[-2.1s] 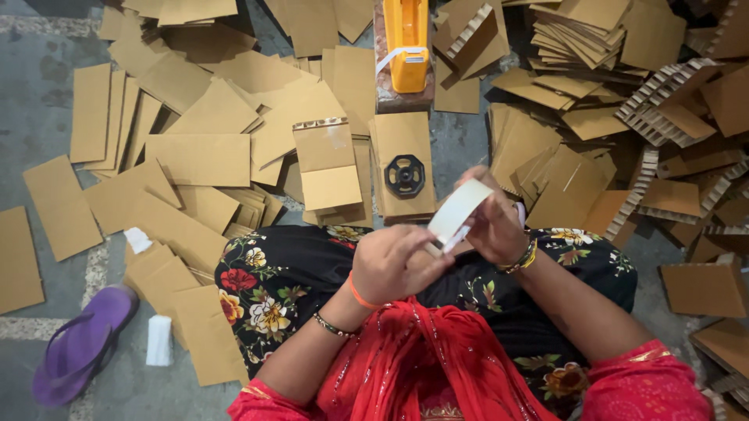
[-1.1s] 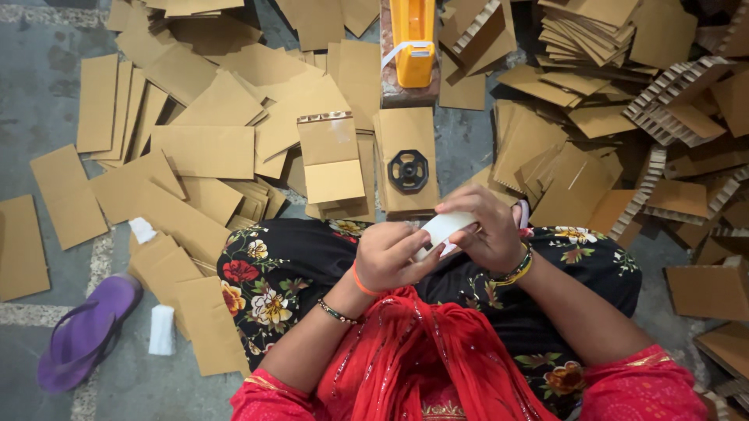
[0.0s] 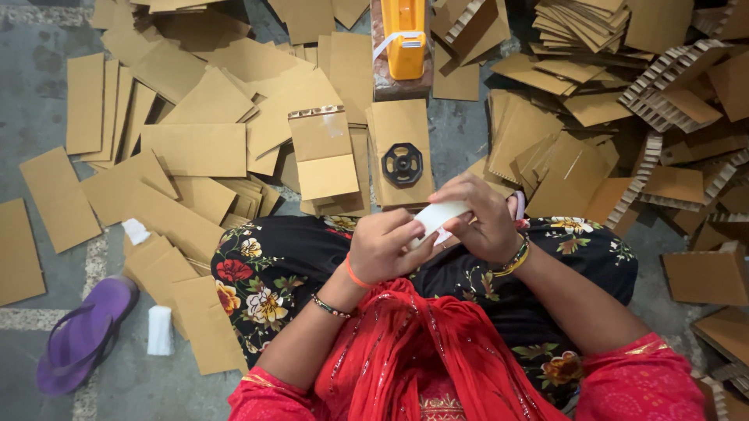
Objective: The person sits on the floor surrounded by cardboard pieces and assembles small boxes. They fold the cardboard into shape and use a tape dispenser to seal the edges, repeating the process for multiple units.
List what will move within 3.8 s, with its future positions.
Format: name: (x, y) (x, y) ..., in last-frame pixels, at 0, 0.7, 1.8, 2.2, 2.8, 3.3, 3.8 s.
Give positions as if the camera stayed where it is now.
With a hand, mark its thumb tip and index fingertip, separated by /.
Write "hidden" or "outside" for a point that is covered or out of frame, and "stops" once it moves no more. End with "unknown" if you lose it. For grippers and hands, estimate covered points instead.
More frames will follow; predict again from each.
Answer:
clear tape roll: (440, 222) (439, 221) (444, 246) (439, 260) (441, 269) (442, 262) (454, 195)
left hand: (435, 237)/(419, 232) (434, 235)/(427, 224) (430, 260)/(417, 247) (426, 283)/(418, 261) (426, 295)/(422, 268) (423, 287)/(419, 264) (415, 216)/(403, 203)
right hand: (443, 225)/(437, 196) (445, 225)/(440, 196) (458, 255)/(449, 223) (455, 278)/(444, 241) (463, 282)/(450, 244) (463, 273)/(451, 241) (448, 232)/(468, 209)

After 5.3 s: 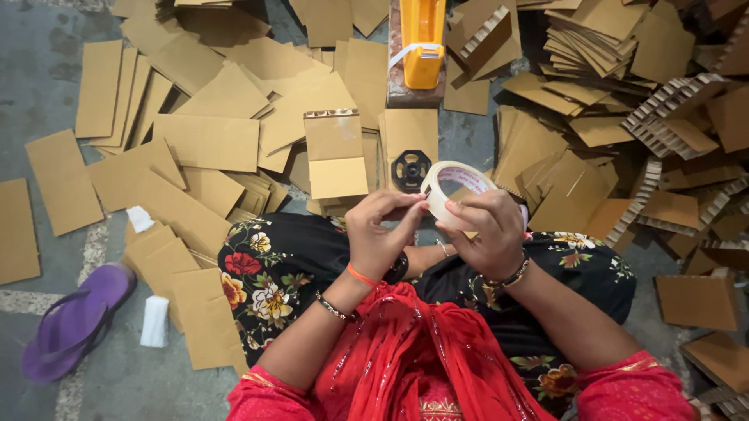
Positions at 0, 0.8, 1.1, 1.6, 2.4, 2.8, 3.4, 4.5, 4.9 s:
clear tape roll: (459, 194) (449, 198) (442, 202) (427, 204) (428, 198) (427, 198) (419, 219) (434, 280) (469, 287)
left hand: (421, 204)/(419, 194) (413, 196)/(417, 191) (415, 195)/(407, 192) (413, 190)/(401, 188) (419, 200)/(415, 185) (406, 186)/(400, 182) (354, 157)/(359, 160) (488, 270)/(490, 270) (476, 217)/(474, 213)
right hand: (438, 222)/(453, 204) (438, 221)/(455, 196) (428, 230)/(443, 202) (419, 226)/(422, 201) (422, 229)/(428, 198) (419, 228)/(427, 206) (440, 259)/(438, 241) (488, 283)/(440, 268) (503, 322)/(457, 278)

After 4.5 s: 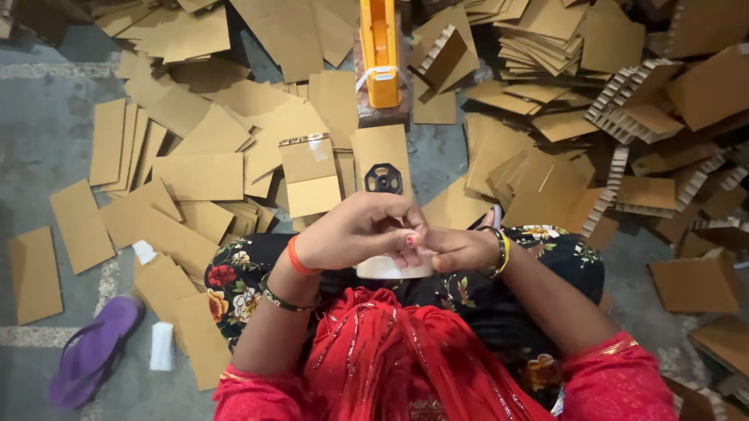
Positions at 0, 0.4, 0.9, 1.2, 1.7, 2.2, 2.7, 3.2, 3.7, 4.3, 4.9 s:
clear tape roll: (392, 264) (415, 263) (433, 193) (441, 180) (442, 175) (430, 183) (426, 194) (416, 308) (407, 276) (431, 188) (424, 186)
black plastic tape hub: (383, 180) (381, 179) (379, 177) (376, 171) (381, 176) (416, 190) (414, 200) (411, 316) (424, 252) (436, 194) (427, 193)
left hand: (416, 237)/(421, 239) (407, 197)/(407, 195) (390, 192)/(374, 145) (383, 183)/(370, 158) (390, 193)/(370, 157) (432, 222)/(401, 164) (441, 238)/(399, 175) (402, 306)/(429, 252) (394, 232)/(429, 223) (409, 205)/(415, 189) (399, 200)/(406, 185)
right hand: (436, 259)/(400, 255) (445, 288)/(406, 256) (468, 171)/(431, 149) (466, 160)/(439, 133) (457, 160)/(440, 128) (434, 184)/(427, 139) (433, 199)/(419, 153) (438, 374)/(418, 329) (436, 325)/(417, 270) (466, 193)/(453, 169) (450, 200)/(444, 172)

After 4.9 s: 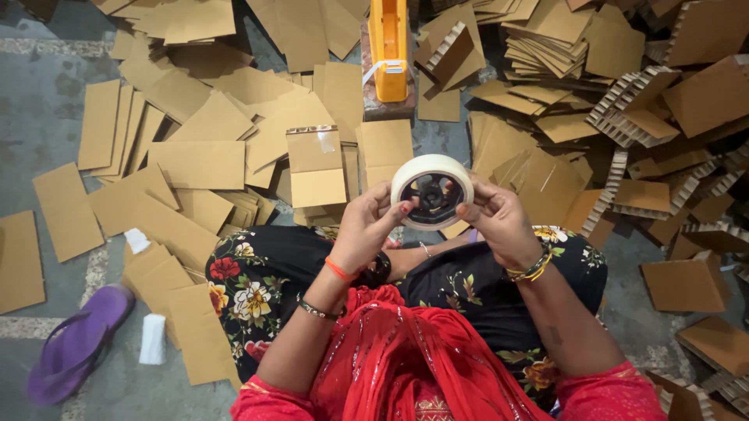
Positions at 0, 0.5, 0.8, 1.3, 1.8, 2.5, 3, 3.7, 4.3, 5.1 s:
clear tape roll: (432, 192) (418, 131) outside (397, 16) (399, 19) (389, 17) stops
black plastic tape hub: (431, 198) (414, 134) (386, 3) (391, 20) hidden hidden hidden hidden hidden hidden
left hand: (404, 205)/(411, 190) (371, 158)/(365, 130) (310, 127)/(311, 122) (318, 125)/(320, 126) (310, 124)/(313, 129) (322, 122)/(321, 126) (327, 126)/(324, 128) (335, 133)/(330, 134) (331, 130)/(327, 133) (286, 136)/(270, 132)
right hand: (457, 207)/(450, 177) (442, 140)/(441, 115) (396, 14)/outside (393, 36)/(417, 11) (397, 52)/(424, 18) (394, 41)/(399, 38) (395, 86)/(394, 83) (408, 106)/(408, 107) outside (451, 155)/(468, 146)

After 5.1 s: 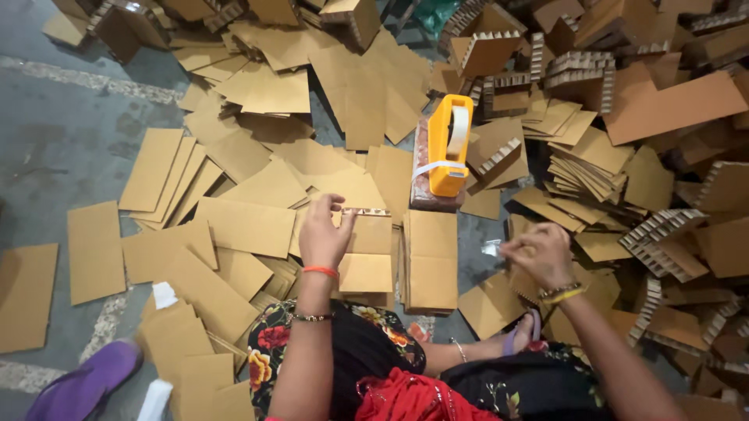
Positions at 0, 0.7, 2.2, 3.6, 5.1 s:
folded honeycomb cardboard piece: (365, 250) (410, 272) (414, 251) stops
left hand: (354, 211)/(340, 204) (360, 231)/(344, 210) (351, 219)/(331, 205) stops
right hand: (498, 252)/(514, 247) (518, 229)/(514, 220) (518, 245)/(511, 233) (510, 248)/(519, 225) (505, 255)/(498, 253)

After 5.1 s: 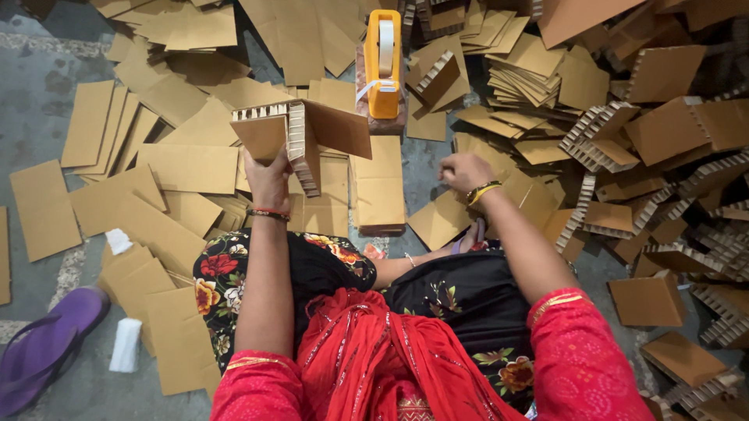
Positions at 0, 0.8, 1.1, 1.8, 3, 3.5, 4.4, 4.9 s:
folded honeycomb cardboard piece: (300, 137) (301, 137) (303, 135) (379, 167) (373, 153) (375, 152) (377, 151) (375, 137)
left hand: (288, 145)/(265, 136) (288, 145)/(266, 135) (289, 142)/(269, 131) (379, 188)/(374, 180) (358, 153)/(363, 136) (351, 146)/(365, 131) (355, 144)/(368, 129) (352, 132)/(364, 117)
right hand: (449, 172)/(442, 171) (449, 191)/(452, 186) (463, 180)/(467, 172) (388, 176)/(402, 145) (385, 99)/(391, 107) (396, 88)/(398, 89) (382, 70)/(384, 83) (391, 95)/(418, 85)

